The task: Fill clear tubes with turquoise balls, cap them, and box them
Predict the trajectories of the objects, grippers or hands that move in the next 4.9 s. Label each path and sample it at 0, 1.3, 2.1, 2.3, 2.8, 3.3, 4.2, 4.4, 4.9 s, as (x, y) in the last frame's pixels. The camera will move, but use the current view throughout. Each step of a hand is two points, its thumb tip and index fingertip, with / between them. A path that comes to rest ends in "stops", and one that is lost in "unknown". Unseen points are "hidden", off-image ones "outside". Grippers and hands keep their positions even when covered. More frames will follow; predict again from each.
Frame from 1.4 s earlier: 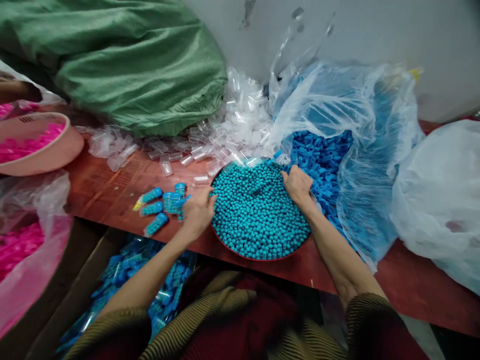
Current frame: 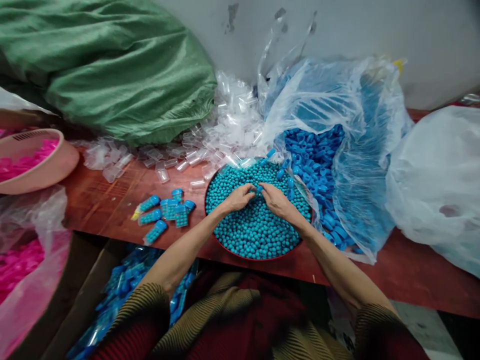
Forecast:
clear plastic tube: (253, 191) (250, 209) (250, 208) (250, 209) (248, 208) (249, 209) (167, 208) (161, 204) hidden
blue plastic cap: (259, 189) (255, 206) (252, 201) (251, 202) (249, 202) (251, 203) (172, 202) (168, 200) hidden
left hand: (254, 194)/(257, 192) (254, 213)/(256, 200) (255, 209)/(256, 193) (253, 208)/(254, 195) (254, 210)/(252, 194) (255, 207)/(253, 199) (171, 204)/(170, 196) (172, 200)/(169, 192) (188, 209)/(186, 209)
right hand: (264, 187)/(259, 184) (265, 206)/(260, 196) (244, 219)/(251, 190) (243, 219)/(251, 192) (255, 205)/(248, 195) (242, 221)/(248, 194) (245, 233)/(239, 227) (244, 218)/(238, 210) (236, 170)/(235, 159)

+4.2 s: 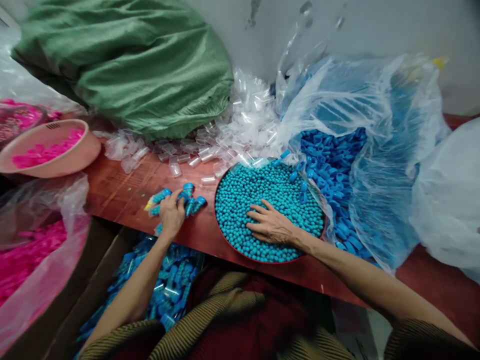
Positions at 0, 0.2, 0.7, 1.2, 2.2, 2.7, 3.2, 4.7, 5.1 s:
clear plastic tube: hidden hidden hidden (249, 168) (263, 171) (267, 201) (262, 211) (273, 204) (268, 204)
left hand: (182, 198)/(182, 191) (184, 195)/(181, 186) (198, 204)/(196, 204) (239, 171)/(247, 161) (257, 175)/(261, 170) (267, 202)/(269, 196) (267, 192)/(265, 197) (280, 216)/(276, 199) (264, 219)/(267, 200)
right hand: (254, 234)/(247, 227) (254, 218)/(247, 210) (248, 169)/(247, 158) (255, 181)/(255, 181) (269, 178)/(268, 168) (272, 203)/(276, 200) (265, 210)/(262, 206) (276, 200)/(273, 189) (274, 201)/(265, 195)

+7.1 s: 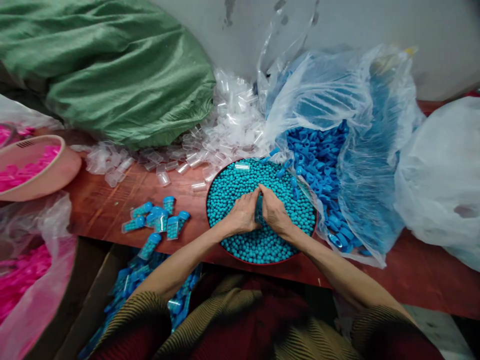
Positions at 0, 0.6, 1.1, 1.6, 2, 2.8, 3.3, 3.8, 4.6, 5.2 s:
clear plastic tube: (259, 208) hidden hidden (251, 202) (249, 205) (251, 205) (250, 205) (248, 204) (250, 212) (252, 219)
blue plastic cap: hidden hidden hidden hidden (287, 189) (260, 199) (254, 200) (250, 198) (253, 204) (257, 213)
left hand: (261, 223)/(262, 190) (230, 215)/(234, 189) (249, 211)/(245, 185) (258, 210)/(257, 185) (251, 210)/(247, 199) (250, 210)/(251, 205) (248, 208)/(250, 205) (250, 205)/(251, 201) (256, 212)/(255, 196) (258, 216)/(259, 203)
right hand: (263, 199)/(255, 185) (283, 183)/(278, 181) (272, 175)/(262, 177) (262, 187)/(259, 179) (286, 194)/(287, 183) (263, 201)/(256, 195) (262, 204)/(254, 196) (262, 205)/(249, 197) (262, 210)/(252, 208) (266, 220)/(256, 215)

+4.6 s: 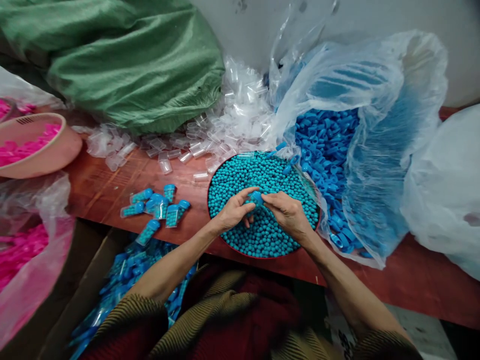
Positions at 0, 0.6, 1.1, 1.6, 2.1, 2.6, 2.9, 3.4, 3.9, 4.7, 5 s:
clear plastic tube: (252, 205) (254, 212) (256, 211) (254, 215) (254, 215) (257, 213) (256, 210) (257, 209) (257, 216) (256, 215) (240, 217)
blue plastic cap: (256, 197) (259, 206) (261, 205) (259, 209) (258, 210) (258, 203) (258, 203) (261, 203) (258, 206) (255, 205) (240, 208)
left hand: (259, 205)/(259, 189) (261, 209)/(262, 197) (264, 210)/(263, 196) (263, 213)/(263, 203) (260, 211)/(261, 203) (260, 209)/(261, 193) (260, 210)/(260, 195) (262, 209)/(264, 193) (265, 210)/(262, 203) (262, 208)/(263, 203) (243, 210)/(247, 205)
right hand: (265, 203)/(255, 200) (268, 214)/(258, 208) (269, 210)/(264, 208) (268, 216)/(261, 213) (271, 212)/(265, 203) (246, 229)/(258, 189) (253, 217)/(256, 193) (256, 217)/(258, 195) (250, 224)/(258, 195) (247, 225)/(255, 198) (234, 229)/(237, 202)

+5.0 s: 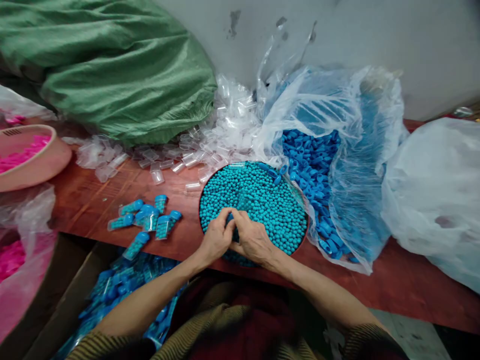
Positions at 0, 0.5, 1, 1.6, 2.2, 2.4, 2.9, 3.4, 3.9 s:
clear plastic tube: (232, 226) (147, 220) (141, 219) stops
blue plastic cap: (231, 217) (148, 209) (143, 209) stops
blue plastic cap: hidden hidden hidden hidden hidden (284, 197) (265, 197) (257, 204) (267, 200)
handful of blue caps: hidden (294, 154) (299, 161) (280, 180) (275, 183) stops
left hand: (234, 219)/(238, 214) (143, 208)/(141, 204) (141, 202)/(136, 195) (245, 207)/(246, 200) (249, 209)/(247, 203) (249, 209)/(249, 203) (246, 203)/(247, 201) (248, 207)/(248, 204) (248, 214)/(251, 199)
right hand: (225, 239)/(228, 211) (269, 174)/(262, 172) (295, 160)/(297, 153) (282, 180)/(278, 176) (282, 193)/(286, 191) (279, 197)/(281, 189) (265, 202)/(260, 194) (261, 206)/(253, 198) (267, 203)/(263, 194)

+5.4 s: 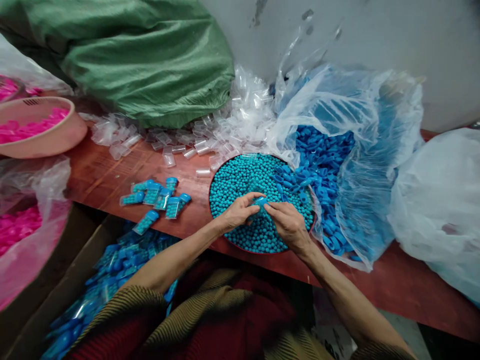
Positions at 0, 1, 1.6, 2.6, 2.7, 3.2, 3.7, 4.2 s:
clear plastic tube: (256, 207) (255, 209) (259, 209) (181, 195) (171, 189) (192, 178) stops
blue plastic cap: (262, 202) (259, 202) (263, 202) (188, 191) (178, 189) (184, 182) stops
blue plastic cap: hidden hidden hidden hidden hidden hidden (276, 199) (266, 193)
left hand: (263, 208)/(267, 197) (263, 207)/(265, 198) (262, 210)/(265, 193) (189, 194)/(190, 182) (178, 190)/(176, 180) (255, 192)/(253, 185) (257, 195)/(257, 189) (256, 193)/(257, 193)
right hand: (271, 213)/(260, 209) (269, 215)/(262, 203) (252, 226)/(262, 197) (294, 198)/(281, 189) (296, 200)/(279, 192) (282, 204)/(279, 203) (286, 206)/(276, 196) (271, 197)/(262, 192)

